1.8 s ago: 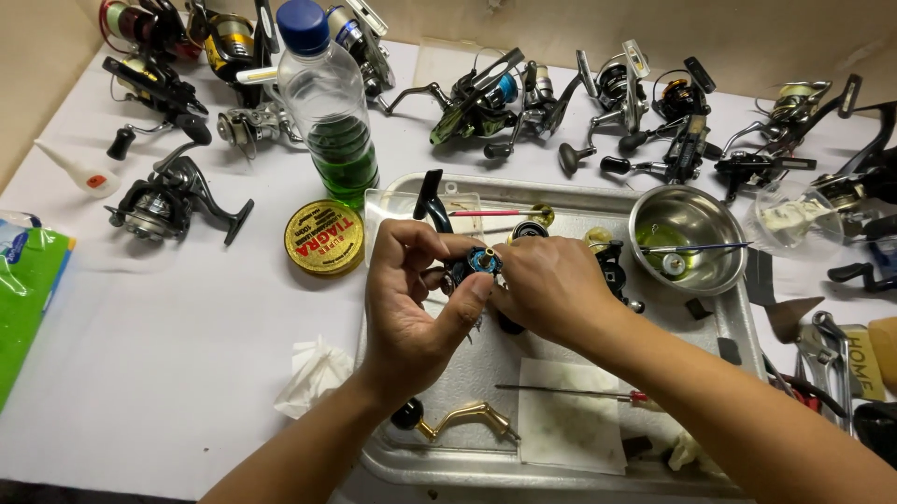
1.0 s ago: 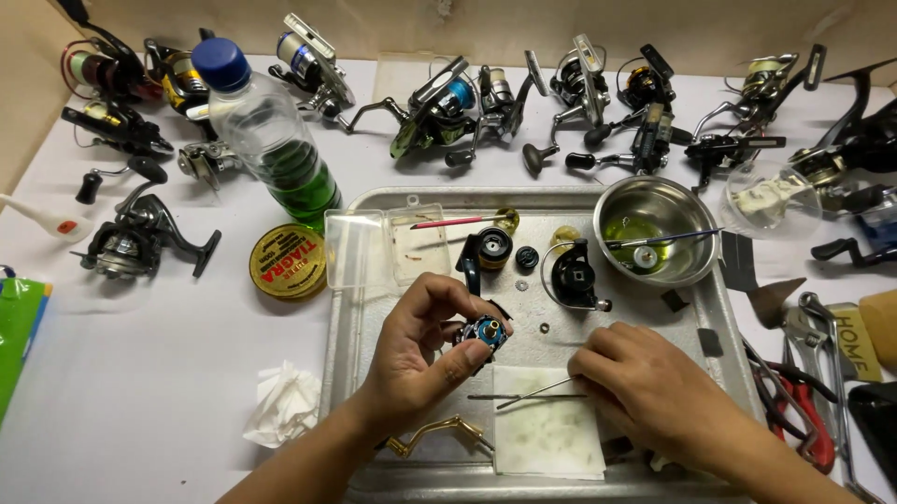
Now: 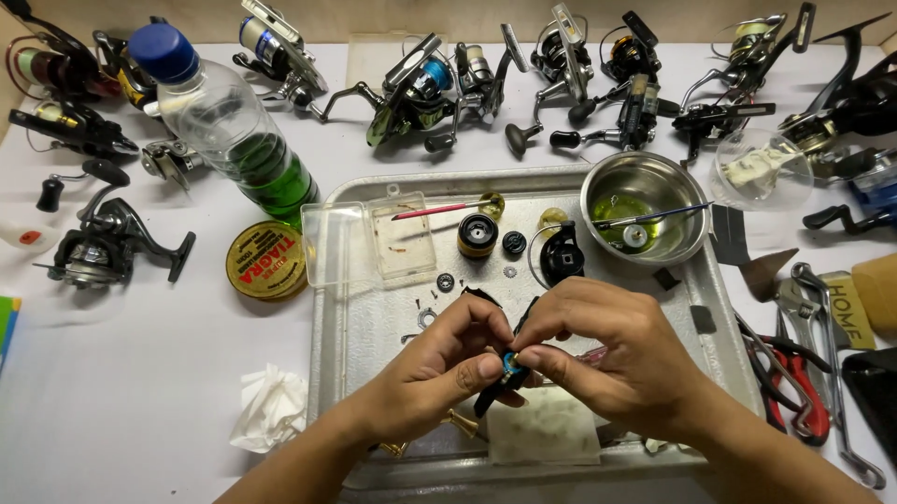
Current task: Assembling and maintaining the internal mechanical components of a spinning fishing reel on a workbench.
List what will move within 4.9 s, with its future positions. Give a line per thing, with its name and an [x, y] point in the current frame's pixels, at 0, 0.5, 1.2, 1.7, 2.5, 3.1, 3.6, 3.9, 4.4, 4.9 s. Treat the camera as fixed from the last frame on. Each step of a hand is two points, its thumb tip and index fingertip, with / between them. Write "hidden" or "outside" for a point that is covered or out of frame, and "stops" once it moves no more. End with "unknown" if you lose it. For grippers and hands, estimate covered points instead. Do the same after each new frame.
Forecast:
black reel body with blue insert: [505, 370] [505, 371] [503, 369] [502, 366] [501, 365] [502, 373] [502, 383] [504, 390] [502, 384] [502, 381]
brass pinion gear assembly: [517, 358] [519, 357] [516, 355] [517, 354] [514, 354] [519, 362] [524, 375] stops
left hand: [496, 363]/[509, 345] [494, 361]/[514, 347] [492, 354]/[512, 346] [491, 353]/[511, 345] [488, 351]/[507, 338] [495, 357]/[513, 345] [497, 366]/[512, 356] [505, 377]/[515, 366] stops
right hand: [516, 354]/[519, 352] [526, 348]/[528, 348] [523, 348]/[524, 348] [528, 348]/[526, 345] [522, 352]/[520, 345] [525, 358]/[519, 354] [529, 370]/[526, 368] [529, 379]/[535, 382] [545, 375]/[546, 378] [550, 375]/[551, 378]

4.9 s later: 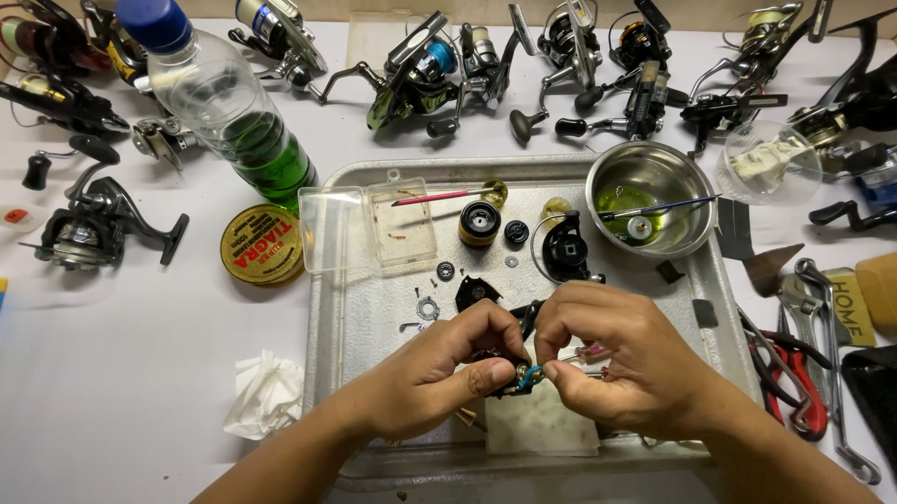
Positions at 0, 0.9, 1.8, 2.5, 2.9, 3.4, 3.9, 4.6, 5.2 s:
black reel body with blue insert: [505, 372] [505, 367] [504, 366] [504, 360] [500, 358] [498, 353] [492, 343] [491, 332] [498, 340]
brass pinion gear assembly: [530, 372] [531, 367] [532, 366] hidden hidden hidden [512, 331] [509, 325] [515, 338]
left hand: [509, 365]/[518, 357] [509, 364]/[525, 353] [514, 362]/[522, 369] [509, 350]/[519, 350] [503, 343]/[516, 343] [501, 338]/[511, 338] [497, 327]/[509, 328] [495, 326]/[503, 313] [504, 343]/[508, 323]
right hand: [553, 367]/[554, 370] [548, 358]/[553, 367] [538, 353]/[548, 363] [537, 343]/[543, 351] [536, 336]/[542, 348] [534, 326]/[538, 342] [530, 343]/[532, 334] [527, 345]/[542, 352] [536, 343]/[543, 328]

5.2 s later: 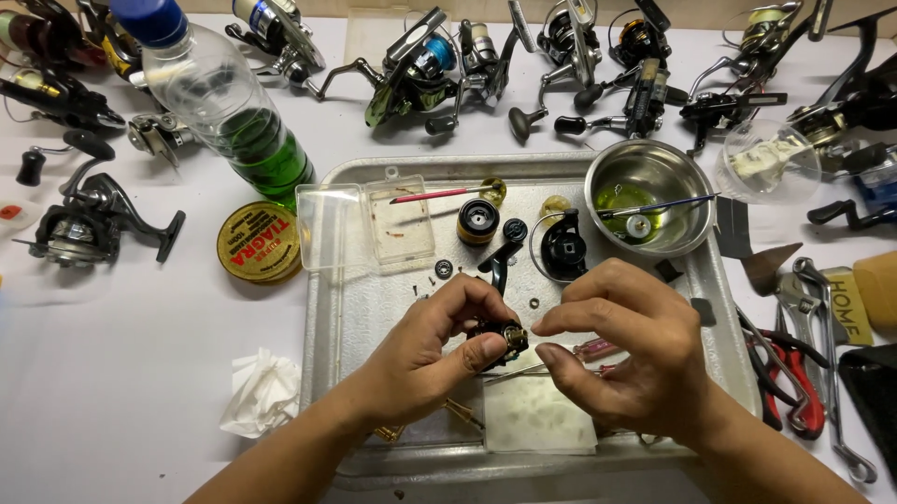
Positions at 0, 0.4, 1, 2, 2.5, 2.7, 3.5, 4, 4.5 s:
black reel body with blue insert: [498, 337] [496, 346] [491, 341] [378, 309] [357, 377] [360, 360] [400, 345] [377, 343] [377, 343]
brass pinion gear assembly: [514, 336] [519, 348] [534, 341] [588, 328] [586, 337] [583, 335] [575, 342] [574, 337] [560, 348]
left hand: [503, 340]/[507, 321] [509, 354]/[513, 336] [500, 343]/[507, 329] [348, 268]/[367, 269] [345, 334]/[358, 352] [346, 317]/[366, 332] [426, 360]/[409, 307] [544, 357]/[542, 333] [539, 359]/[540, 336]
right hand: [535, 341]/[543, 326] [524, 351]/[529, 336] [550, 337]/[555, 329] [604, 322]/[609, 326] [602, 331]/[604, 335] [598, 332]/[599, 331] [590, 334]/[589, 335] [591, 333]/[588, 330] [576, 350]/[578, 339]

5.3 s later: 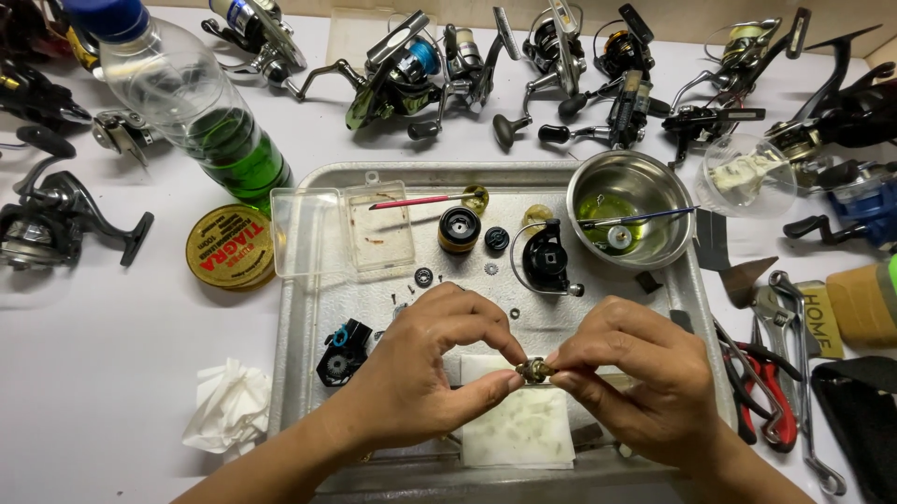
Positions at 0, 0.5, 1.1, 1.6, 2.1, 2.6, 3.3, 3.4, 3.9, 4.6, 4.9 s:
brass pinion gear assembly: [534, 371] [539, 376] [541, 383] [542, 383] [544, 388] [543, 381] [448, 257] [429, 238] [396, 216] [375, 209] [381, 210]
small metal bearing: hidden [540, 377] [543, 383] [542, 383] [546, 390] [566, 386] [544, 360] [521, 355] [428, 327] [402, 309] [393, 302]
left hand: [523, 380]/[522, 365] [525, 383]/[522, 368] [525, 388]/[524, 370] [526, 388]/[523, 370] [528, 391]/[525, 376] [525, 386]/[524, 371] [430, 279]/[427, 273] [411, 264]/[402, 255] [369, 243]/[363, 236] [340, 238]/[340, 223] [346, 236]/[344, 227]
right hand: [546, 377]/[551, 364] [526, 392]/[530, 344] [529, 393]/[537, 366] [531, 392]/[536, 366] [532, 391]/[545, 373] [546, 385]/[560, 372] [544, 365]/[550, 349] [532, 363]/[531, 344] [459, 330]/[458, 313] [381, 309]/[398, 287] [382, 303]/[400, 287]

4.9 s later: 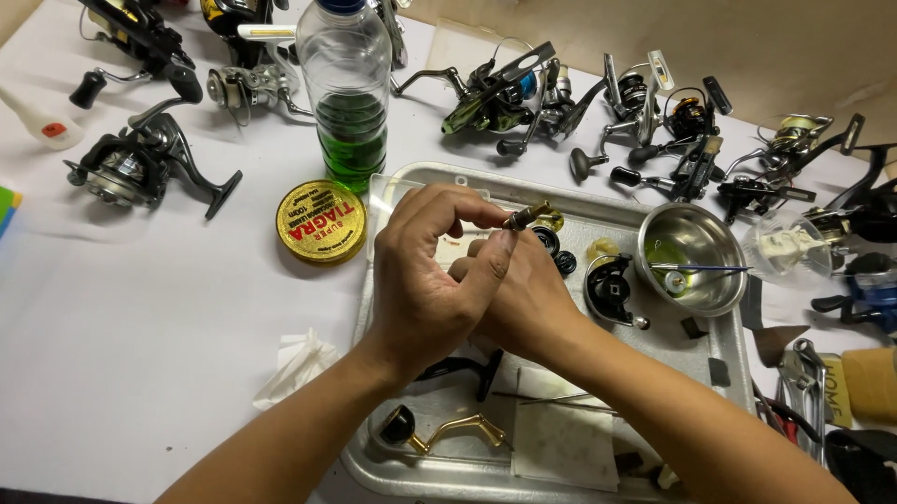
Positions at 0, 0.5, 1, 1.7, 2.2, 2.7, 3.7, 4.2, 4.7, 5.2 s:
pink-handled screwdriver: hidden hidden [575, 392] [575, 392] [575, 392] [583, 395] [591, 415] [630, 380] [676, 362] [678, 341]
screwdriver with clear and red handle: [582, 406] [582, 406] [582, 406] [582, 406] [582, 406] [582, 406] [590, 403] [626, 378] [671, 356] [677, 354]
brass pinion gear assembly: [526, 216] [526, 224] [586, 265] [639, 271] [665, 274] stops
small metal bearing: [504, 303] [486, 289] stops
left hand: [501, 234]/[499, 225] [505, 241]/[508, 231] [583, 270]/[581, 259] [684, 238]/[659, 254] [709, 272]/[713, 269] [506, 327]/[508, 314] [468, 335]/[466, 322] [514, 290]/[514, 269] [529, 292]/[533, 270] [512, 287]/[521, 270]
right hand: [455, 303]/[478, 290] [503, 305]/[514, 289] [764, 321]/[776, 307] [757, 324]/[762, 313] [746, 333]/[757, 321] [623, 426]/[613, 400] [631, 412]/[606, 400] [657, 410]/[645, 383] [689, 398]/[684, 365] [675, 361]/[687, 347]

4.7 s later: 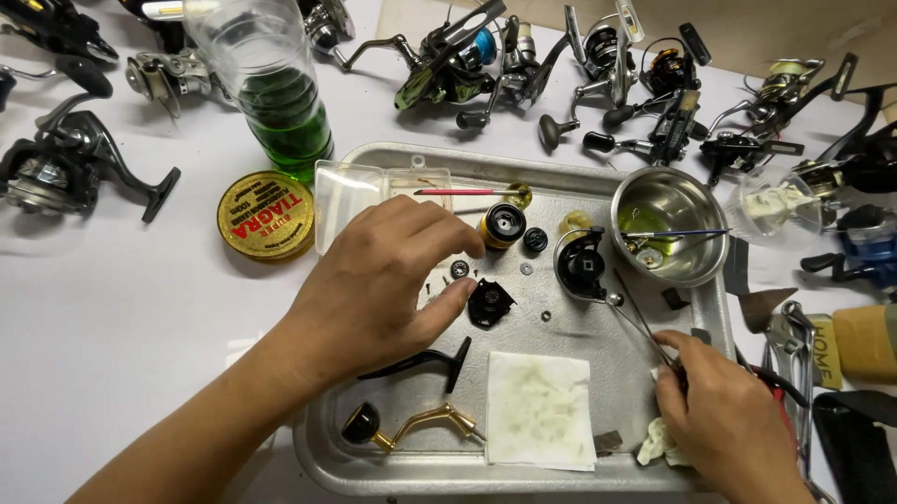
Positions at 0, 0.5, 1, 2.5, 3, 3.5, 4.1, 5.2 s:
pink-handled screwdriver: [652, 337] [643, 320] [677, 345] stops
screwdriver with clear and red handle: [648, 330] [648, 331] hidden hidden hidden hidden hidden [664, 373]
left hand: [471, 283]/[473, 259] [454, 279]/[461, 259] [481, 329]/[495, 303] [498, 339]/[502, 303] [495, 333]/[503, 304] [496, 323]/[503, 297] [494, 321]/[504, 295] [484, 287]/[493, 263]
right hand: [665, 374]/[661, 340] [643, 340]/[656, 324] [556, 273]/[550, 280] [536, 277]/[547, 284] [536, 276]/[543, 287] [530, 282]/[548, 287] [539, 269]/[542, 274] [711, 314]/[723, 311]

